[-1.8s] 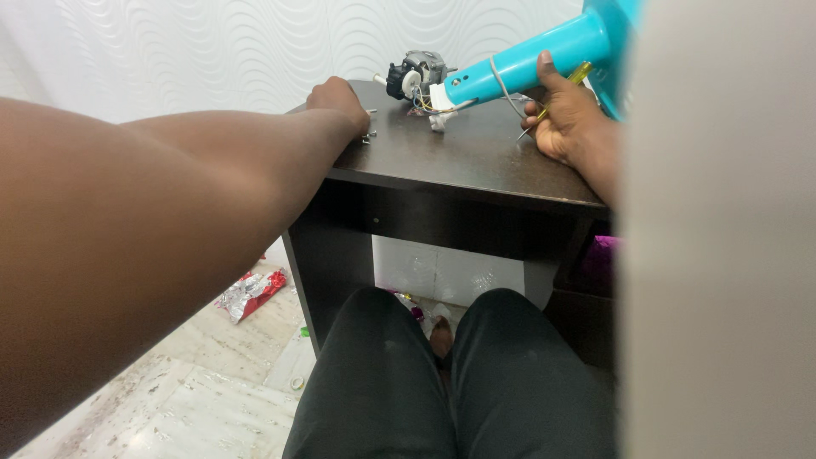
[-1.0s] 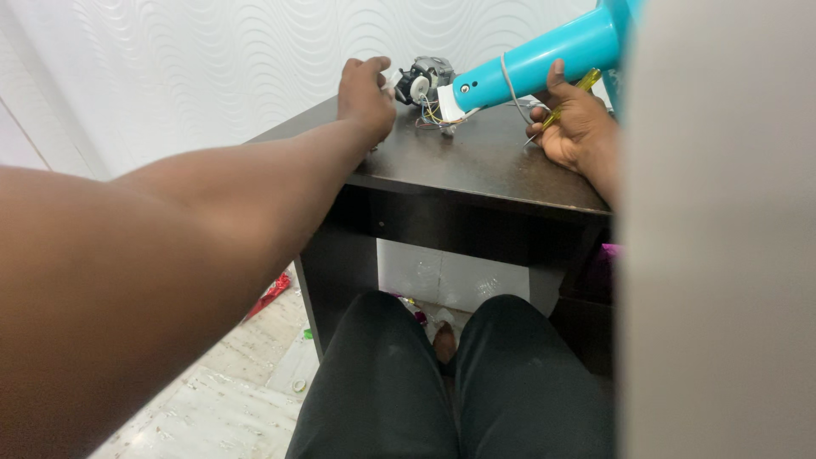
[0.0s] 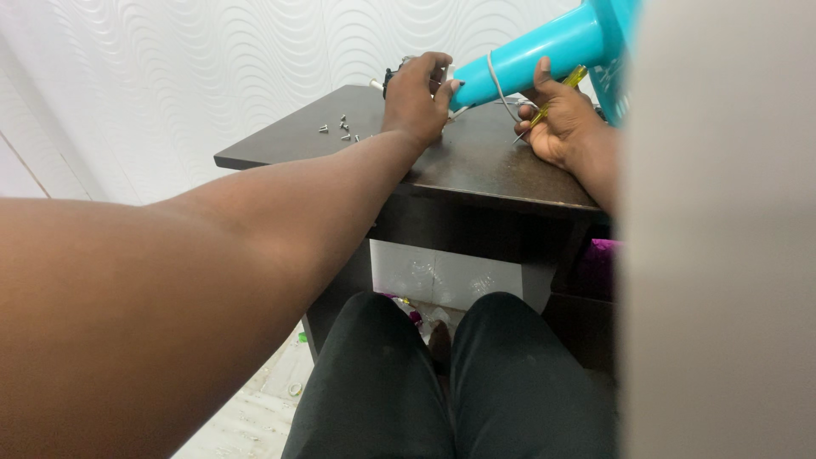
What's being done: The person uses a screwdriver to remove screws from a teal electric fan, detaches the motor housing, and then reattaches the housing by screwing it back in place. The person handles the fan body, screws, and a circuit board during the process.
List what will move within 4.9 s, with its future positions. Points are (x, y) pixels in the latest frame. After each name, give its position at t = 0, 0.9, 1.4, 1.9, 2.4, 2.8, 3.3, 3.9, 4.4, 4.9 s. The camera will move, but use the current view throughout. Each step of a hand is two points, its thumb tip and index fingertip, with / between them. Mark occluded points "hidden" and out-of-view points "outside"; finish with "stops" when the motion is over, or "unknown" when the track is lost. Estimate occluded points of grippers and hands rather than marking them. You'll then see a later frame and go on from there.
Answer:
left hand: (454, 86)/(448, 62) (459, 89)/(456, 75) (471, 89)/(469, 69) (446, 92)/(461, 69) (474, 86)/(441, 47) (466, 85)/(444, 68) (450, 89)/(457, 68) (465, 86)/(459, 75) (448, 90)/(456, 53) (462, 92)/(466, 79)

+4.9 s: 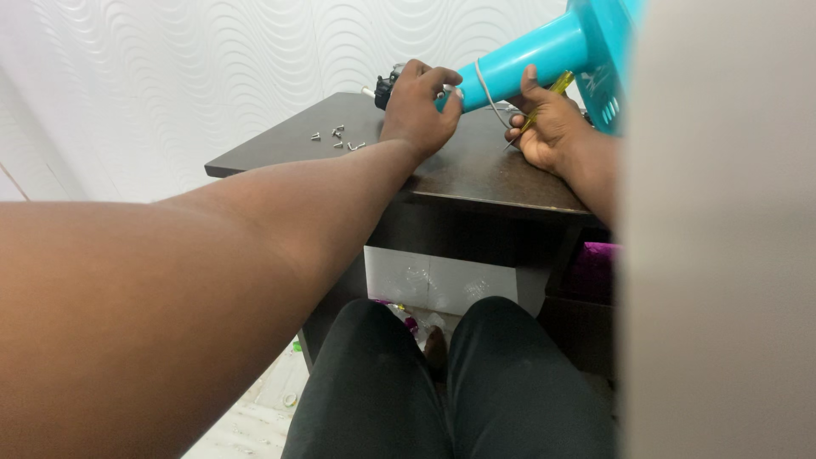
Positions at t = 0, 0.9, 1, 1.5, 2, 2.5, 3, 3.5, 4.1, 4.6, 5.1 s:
left hand: (454, 97)/(458, 84) (448, 102)/(427, 77) (454, 102)/(424, 91) (459, 90)/(427, 95) (431, 94)/(451, 68) (460, 92)/(428, 83) (435, 91)/(435, 63) (446, 95)/(449, 68) (451, 101)/(436, 62) (437, 98)/(448, 73) (456, 100)/(433, 61)

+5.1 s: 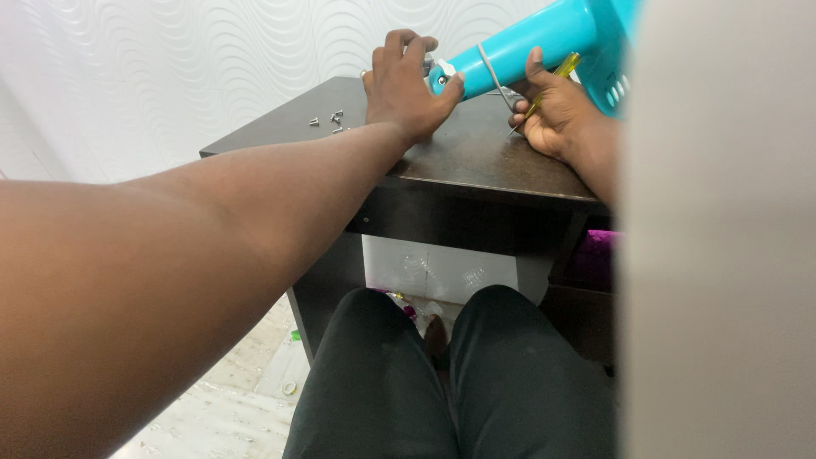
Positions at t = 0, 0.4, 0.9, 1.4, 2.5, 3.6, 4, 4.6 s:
left hand: (456, 86)/(433, 45) (453, 86)/(430, 66) (432, 69)/(422, 56) (453, 101)/(460, 60) (438, 85)/(446, 56) (439, 70)/(427, 58) (446, 86)/(454, 66) (461, 79)/(456, 61)

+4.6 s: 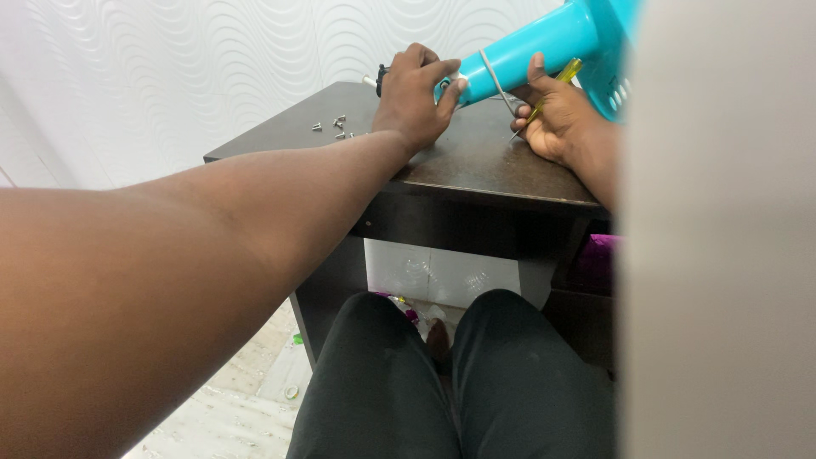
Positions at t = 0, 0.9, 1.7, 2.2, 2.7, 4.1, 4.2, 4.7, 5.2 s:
teal electric fan body with motor: (546, 43) (545, 45) (543, 46) (544, 46) (542, 59) (542, 65) (541, 64) (528, 69) (528, 71)
yellow screwdriver: (547, 98) (548, 98) (545, 98) (545, 99) (547, 97) (537, 103) (536, 104) (529, 101) (511, 85)
white wing screw knob: (456, 79) (452, 76) (451, 75) (450, 74) (452, 75) (439, 76) stops
left hand: (462, 85)/(458, 67) (450, 89)/(454, 43) (454, 92)/(467, 77) (450, 86)/(448, 62) (455, 98)/(450, 66) (447, 108)/(411, 82) (442, 104)/(406, 80) (419, 104)/(402, 84) (436, 111)/(436, 94)
right hand: (534, 53)/(530, 67) (531, 56)/(526, 71) (530, 56)/(523, 71) (531, 54)/(523, 72) (530, 67)/(521, 85) (522, 84)/(520, 88) (522, 86)/(521, 88) (510, 86)/(512, 89) (492, 91)/(490, 96)

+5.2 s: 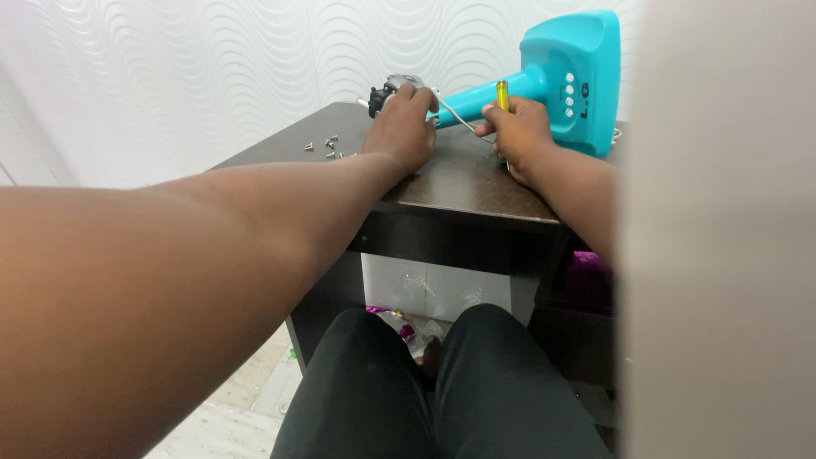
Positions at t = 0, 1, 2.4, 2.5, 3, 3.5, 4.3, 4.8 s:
teal electric fan body with motor: (520, 89) (521, 91) (528, 85) (529, 81) (513, 97) (511, 93) (478, 94) (458, 99)
yellow screwdriver: (504, 102) (495, 104) (507, 94) (511, 89) (507, 89) (562, 60) (511, 80) (496, 95)
left hand: (430, 126)/(431, 110) (426, 138)/(426, 125) (433, 142)/(431, 127) (432, 144)/(428, 126) (441, 149)/(417, 122) (440, 148)/(410, 125) (425, 128)/(421, 122) (476, 133)/(447, 98)
right hand: (485, 107)/(483, 112) (482, 102)/(485, 119) (491, 91)/(501, 106) (499, 86)/(509, 101) (492, 83)/(507, 98) (530, 89)/(565, 69) (486, 102)/(517, 91) (482, 109)/(491, 108)

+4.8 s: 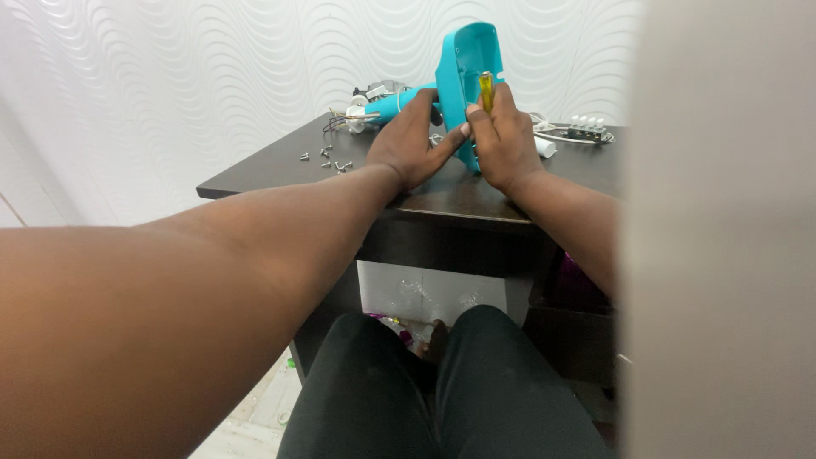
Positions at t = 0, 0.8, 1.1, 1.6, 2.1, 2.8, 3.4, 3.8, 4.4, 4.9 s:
teal electric fan body with motor: (449, 99) (438, 101) (439, 101) (442, 95) (482, 74) (453, 93) (461, 91) (474, 92) (469, 92) (467, 91)
yellow screwdriver: (487, 94) (554, 101) (551, 113) (572, 108) (594, 110) (558, 86) (549, 76) (524, 82) (515, 82) (494, 88)
white cylindrical capacitor: (544, 148) hidden hidden hidden hidden (505, 115) (506, 104) (495, 103) (496, 103) (486, 111)
left hand: (468, 132)/(438, 98) (417, 113)/(415, 109) (418, 119)/(416, 111) (405, 102)/(397, 85) (415, 69)/(411, 47) (390, 104)/(384, 106) (398, 107)/(390, 104) (406, 110)/(393, 104) (400, 110)/(390, 100) (398, 109)/(391, 100)
right hand: (474, 108)/(483, 107) (524, 128)/(551, 113) (516, 140)/(557, 131) (539, 130)/(569, 122) (558, 115)/(587, 119) (509, 102)/(544, 103) (505, 93)/(537, 88) (496, 106)/(520, 92) (496, 116)/(513, 92) (474, 109)/(498, 96)

